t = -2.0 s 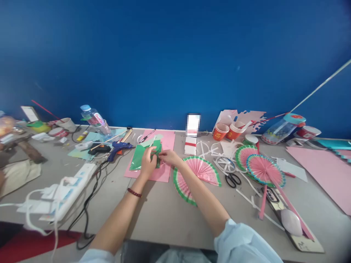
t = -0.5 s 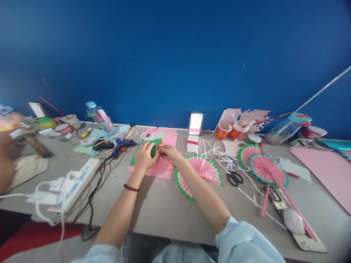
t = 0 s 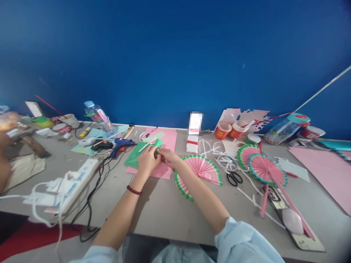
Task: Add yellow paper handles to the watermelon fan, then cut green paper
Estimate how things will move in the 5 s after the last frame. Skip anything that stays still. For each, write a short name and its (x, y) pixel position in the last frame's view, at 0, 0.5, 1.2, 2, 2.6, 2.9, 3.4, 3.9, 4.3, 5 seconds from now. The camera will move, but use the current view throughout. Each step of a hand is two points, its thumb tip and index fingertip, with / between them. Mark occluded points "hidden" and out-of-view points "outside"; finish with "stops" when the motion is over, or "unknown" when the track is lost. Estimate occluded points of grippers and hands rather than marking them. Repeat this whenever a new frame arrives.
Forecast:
yellow paper sheet: hidden hidden (170, 152) (198, 186) (188, 167) (194, 174) (193, 219) (181, 188) (185, 190) (183, 191)
pack of green paper in plastic sleeve: (141, 153) (143, 154) (147, 154) stops
left hand: (157, 153)/(159, 148) (157, 152)/(159, 147) (161, 151)/(161, 146) (193, 176)/(188, 182) (178, 165)/(178, 169) (175, 172)/(182, 175) (193, 194)/(203, 192) (190, 180)/(189, 169) (193, 182)/(190, 170) (188, 177)/(187, 172)

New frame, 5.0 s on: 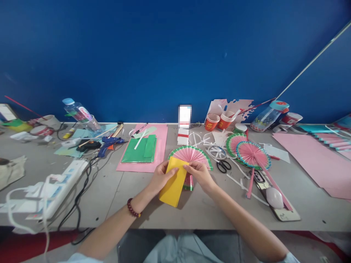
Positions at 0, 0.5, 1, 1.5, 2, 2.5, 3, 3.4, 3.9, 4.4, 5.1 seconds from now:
yellow paper sheet: (174, 183) (174, 183) (178, 190) (175, 194) (174, 194) (174, 193) (175, 192) (175, 186) (181, 200) (174, 175) (171, 164)
left hand: (178, 168)/(177, 164) (178, 169)/(177, 163) (180, 171)/(179, 167) (179, 170)/(179, 169) (179, 170)/(179, 169) (179, 170)/(177, 169) (179, 170)/(177, 169) (179, 168)/(172, 170) (179, 171)/(178, 173) (165, 158)/(165, 160) (155, 152)/(155, 153)
right hand: (184, 165)/(184, 170) (185, 165)/(184, 170) (182, 170)/(182, 173) (185, 170)/(181, 165) (185, 169)/(181, 165) (185, 169)/(182, 166) (185, 165)/(182, 165) (182, 167)/(183, 169) (179, 174)/(181, 176) (179, 173)/(175, 170) (188, 163)/(183, 160)

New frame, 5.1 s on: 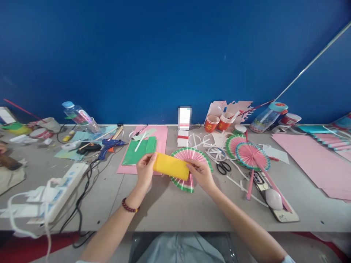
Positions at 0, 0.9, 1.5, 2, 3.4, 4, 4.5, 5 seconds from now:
yellow paper sheet: (172, 167) (171, 167) (200, 187) (208, 200) (190, 187) stops
left hand: (156, 155)/(155, 156) (156, 155)/(156, 156) (181, 179)/(180, 183) (186, 193)/(189, 196) (175, 181)/(176, 183) (190, 190)/(193, 187) (211, 208)/(199, 187) (219, 228)/(205, 193)
right hand: (188, 165)/(184, 162) (190, 165)/(184, 163) (218, 178)/(211, 179) (224, 190)/(215, 192) (200, 179)/(201, 181) (189, 176)/(195, 171) (189, 176)/(196, 172) (189, 177)/(199, 175)

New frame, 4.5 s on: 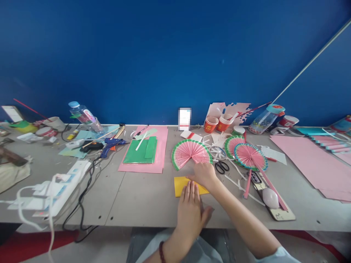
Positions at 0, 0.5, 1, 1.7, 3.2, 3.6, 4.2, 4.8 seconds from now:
left hand: (209, 206)/(198, 186) (216, 225)/(204, 191) (215, 226)/(204, 191) (212, 221)/(205, 191) (152, 191)/(151, 195) (185, 210)/(186, 196) (185, 216)/(190, 198) (186, 215)/(189, 197)
right hand: (188, 175)/(195, 171) (188, 176)/(197, 174) (200, 196)/(196, 188) (215, 210)/(208, 195) (208, 208)/(204, 194) (206, 208)/(203, 193) (195, 210)/(189, 196) (213, 207)/(207, 196)

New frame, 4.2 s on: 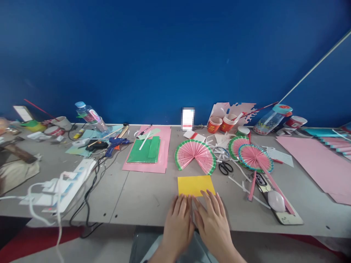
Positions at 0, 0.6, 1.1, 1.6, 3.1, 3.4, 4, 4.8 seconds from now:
yellow paper sheet: (196, 186) (196, 186) (192, 185) (193, 187) (192, 197) (192, 194) (192, 198) (193, 195)
left hand: (188, 216)/(193, 198) (189, 215)/(192, 197) (188, 217)/(192, 198) (175, 218)/(180, 200) (190, 205)/(191, 191) (186, 197)/(189, 186) (184, 199)/(190, 191) (184, 200)/(191, 192)
right hand: (198, 211)/(192, 197) (216, 208)/(210, 197) (212, 208)/(207, 193) (208, 209)/(203, 195) (201, 201)/(195, 193) (201, 209)/(194, 198) (188, 181)/(189, 182) (190, 175)/(191, 179)

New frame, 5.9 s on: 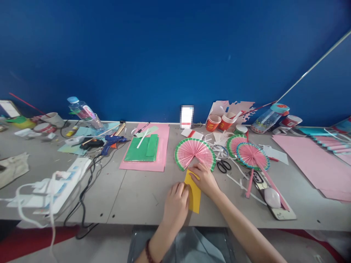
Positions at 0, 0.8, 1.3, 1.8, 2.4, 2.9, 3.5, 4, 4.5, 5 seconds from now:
yellow paper sheet: (194, 191) (193, 193) (192, 192) (192, 192) (192, 192) (195, 195) (196, 194) (197, 198) (186, 187) (190, 181)
left hand: (184, 194)/(190, 187) (181, 187)/(185, 190) (179, 193)/(183, 196) (177, 200)/(181, 203) (178, 207)/(183, 209) (188, 203)/(193, 191) (189, 203)/(193, 192) (199, 225)/(197, 205) (181, 202)/(189, 190) (174, 151)/(182, 147)
right hand: (192, 172)/(188, 170) (191, 173)/(186, 169) (191, 173)/(187, 169) (192, 173)/(187, 169) (191, 173)/(187, 170) (187, 180)/(188, 171) (192, 170)/(192, 171) (196, 167)/(193, 167) (199, 167)/(198, 179) (190, 165)/(185, 161)

